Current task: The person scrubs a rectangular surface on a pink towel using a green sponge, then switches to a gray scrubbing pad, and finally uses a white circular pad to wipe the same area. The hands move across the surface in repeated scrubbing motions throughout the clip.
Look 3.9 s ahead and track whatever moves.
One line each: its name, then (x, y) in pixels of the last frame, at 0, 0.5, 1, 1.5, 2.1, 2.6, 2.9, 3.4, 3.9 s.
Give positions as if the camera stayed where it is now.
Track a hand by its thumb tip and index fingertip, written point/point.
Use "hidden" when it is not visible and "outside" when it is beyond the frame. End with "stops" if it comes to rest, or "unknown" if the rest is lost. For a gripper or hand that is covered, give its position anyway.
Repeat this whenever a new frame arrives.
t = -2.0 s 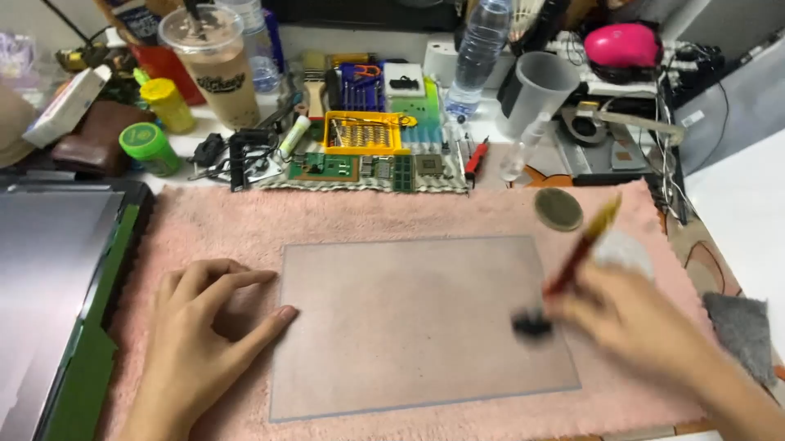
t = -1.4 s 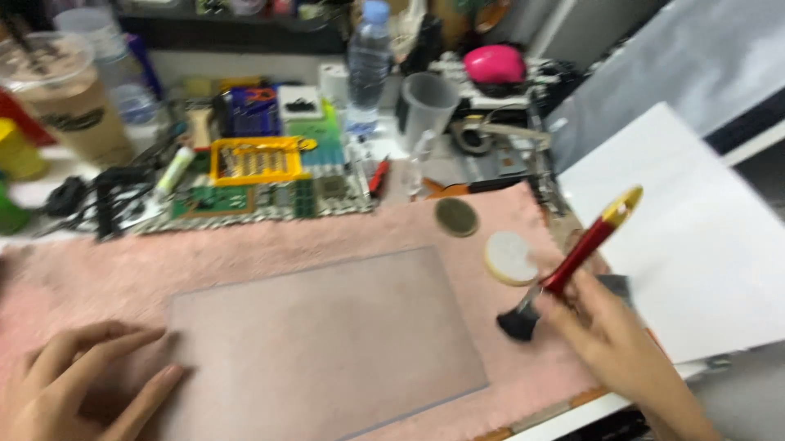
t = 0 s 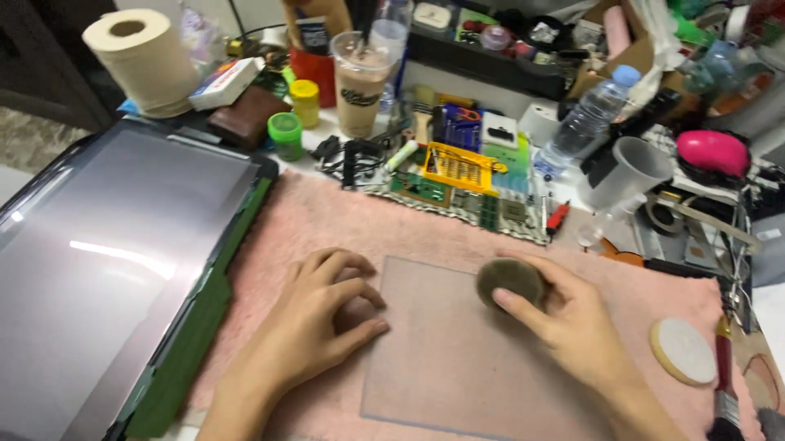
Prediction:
round olive-green sponge: (510, 285) (383, 282) (389, 286) (398, 289) (408, 315) (396, 388) (407, 429) (433, 288) (434, 370)
left hand: (386, 329)/(379, 313) (381, 319)/(374, 241) (385, 321)/(382, 233) (380, 319)/(393, 248) (383, 300)/(395, 265) (386, 293)/(399, 262) (390, 294)/(403, 264) (391, 298)/(398, 267) (390, 300)/(398, 268)
right hand: (499, 297)/(500, 259) (382, 309)/(378, 265) (387, 311)/(371, 277) (392, 315)/(375, 282) (394, 332)/(372, 308) (381, 423)/(357, 380) outside/(365, 415) (416, 297)/(403, 277) (413, 395)/(390, 369)

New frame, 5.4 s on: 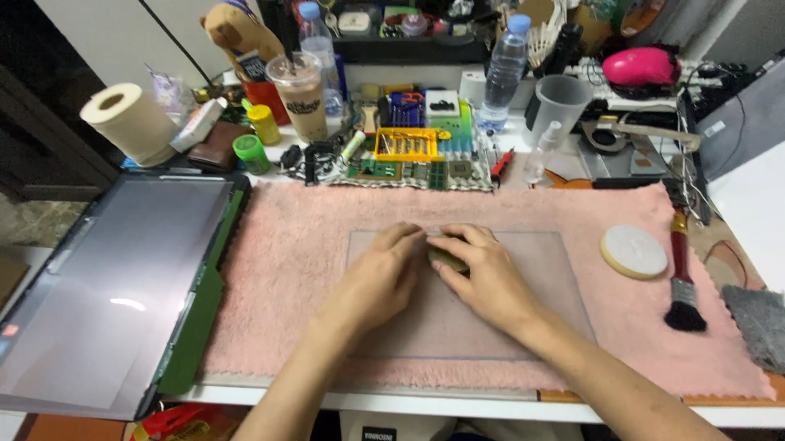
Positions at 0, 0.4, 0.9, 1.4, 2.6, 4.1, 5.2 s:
round olive-green sponge: (449, 255) (442, 265) (471, 286) (470, 264) (512, 341) (552, 262) (373, 323)
left hand: (412, 271)/(425, 237) (417, 268)/(426, 242) (415, 267)/(429, 238) (441, 267)/(448, 246) (462, 269)/(467, 245) (526, 286)/(521, 247) (345, 295)/(346, 269)
right hand: (438, 266)/(428, 242) (432, 283)/(422, 264) (457, 301)/(447, 275) (458, 281)/(450, 256) (502, 372)/(489, 343) (534, 271)/(531, 249) (367, 357)/(342, 326)

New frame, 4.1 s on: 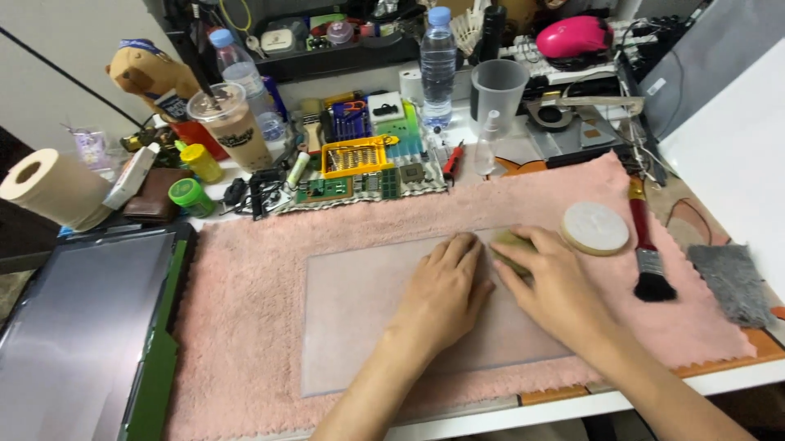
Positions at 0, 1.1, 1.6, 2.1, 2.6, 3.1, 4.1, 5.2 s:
round olive-green sponge: (513, 252) (332, 357) (340, 361) (560, 313) (328, 343) (531, 296) (497, 274) (498, 249)
left hand: (491, 282)/(481, 242) (300, 332)/(299, 303) (309, 327)/(304, 288) (310, 329)/(311, 286) (324, 393)/(297, 274) (324, 395)/(294, 279) (335, 376)/(297, 266) (320, 349)/(302, 340)
right hand: (497, 265)/(491, 243) (331, 395)/(300, 367) (332, 391)/(316, 379) (558, 337)/(535, 314) (324, 373)/(296, 355) (537, 326)/(503, 306) (495, 302)/(468, 285) (496, 278)/(476, 258)

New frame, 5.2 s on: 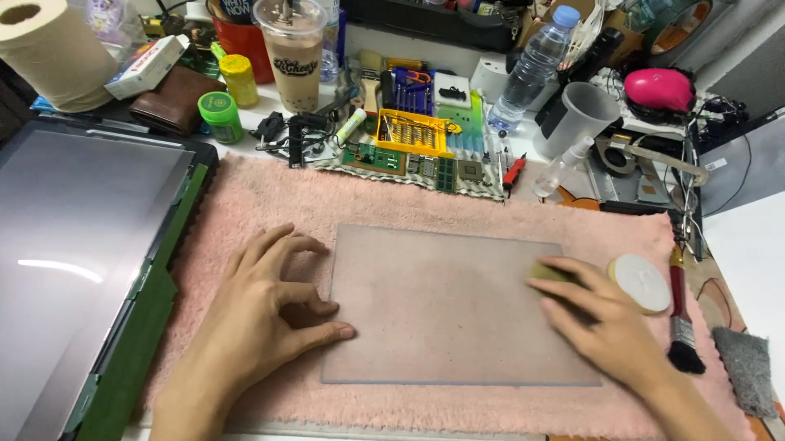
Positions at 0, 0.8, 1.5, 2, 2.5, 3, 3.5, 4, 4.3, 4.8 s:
round olive-green sponge: (556, 279) (412, 254) (575, 246) (395, 239) (344, 244) (355, 239) (355, 252) (358, 255) (357, 260) (361, 290)
left hand: (350, 336)/(328, 320) (347, 336)/(339, 301) (330, 292)/(333, 275) (325, 296)/(316, 276) (346, 302)/(299, 215) (350, 308)/(313, 195) (348, 306)/(325, 192) (347, 309)/(321, 187) (350, 310)/(321, 186) (345, 307)/(355, 233)
right hand: (545, 308)/(527, 281) (403, 273)/(386, 256) (617, 231)/(576, 200) (375, 262)/(378, 213) (351, 266)/(321, 231) (334, 264)/(334, 247) (344, 284)/(329, 262) (348, 278)/(331, 262) (350, 280)/(331, 263) (349, 332)/(324, 299)

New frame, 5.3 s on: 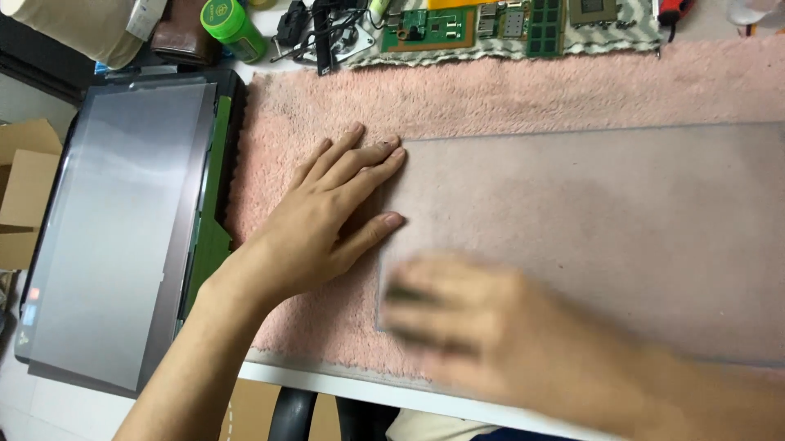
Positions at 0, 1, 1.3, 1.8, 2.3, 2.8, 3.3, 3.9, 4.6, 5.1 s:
round olive-green sponge: (420, 311) (483, 183) (495, 212) (546, 165) (585, 249) (644, 360) (594, 171) (631, 202) (723, 317) (751, 218)
left hand: (397, 221)/(405, 154) (403, 216)/(435, 150) (445, 232)/(458, 164) (489, 219)/(516, 152) (486, 218)/(524, 160) (552, 236)/(566, 167) (540, 207)/(541, 139) (535, 206)/(530, 142) stops
right hand: (410, 367)/(384, 321) (469, 226)/(444, 170) (488, 257)/(462, 215) (525, 200)/(506, 146) (582, 319)/(544, 267) (623, 410)/(612, 375) (572, 212)/(549, 179) (614, 239)/(588, 200) (685, 360)/(672, 315) (714, 253)/(697, 204)

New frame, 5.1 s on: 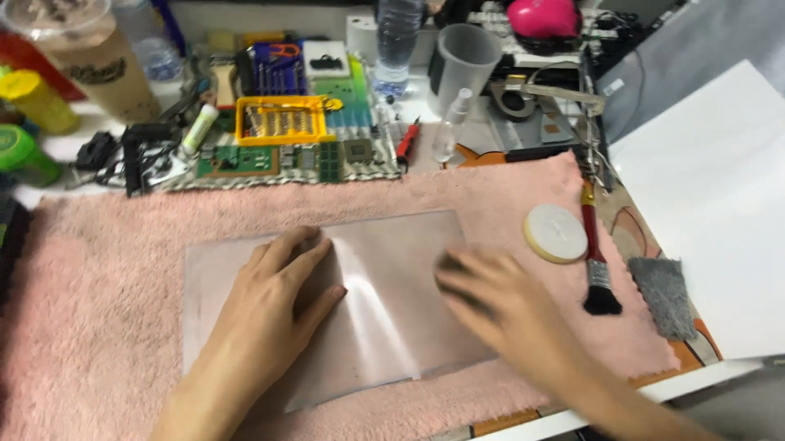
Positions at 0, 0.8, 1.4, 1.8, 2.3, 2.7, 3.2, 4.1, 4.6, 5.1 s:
round olive-green sponge: (460, 277) outside (399, 322) (420, 298) (173, 386) (207, 413) (479, 323) (473, 311) (164, 399) (337, 325)
translucent rectangular sheet: (337, 312) (311, 316) (313, 311) (312, 299) (325, 303) (336, 308) (321, 310) (317, 317) (321, 319) (443, 333)
left hand: (337, 291)/(326, 240) (144, 367)/(154, 326) (174, 413)/(154, 349) (175, 367)/(171, 308) outside/(153, 322) outside/(158, 321) outside/(145, 302) outside/(147, 299) outside/(131, 311) (231, 419)/(222, 309)
right hand: (449, 303)/(434, 273) outside (404, 362)/(379, 348) (427, 331)/(399, 300) outside/(135, 415) outside/(175, 439) (476, 357)/(452, 336) (461, 336)/(439, 318) outside/(122, 420) (331, 353)/(304, 337)

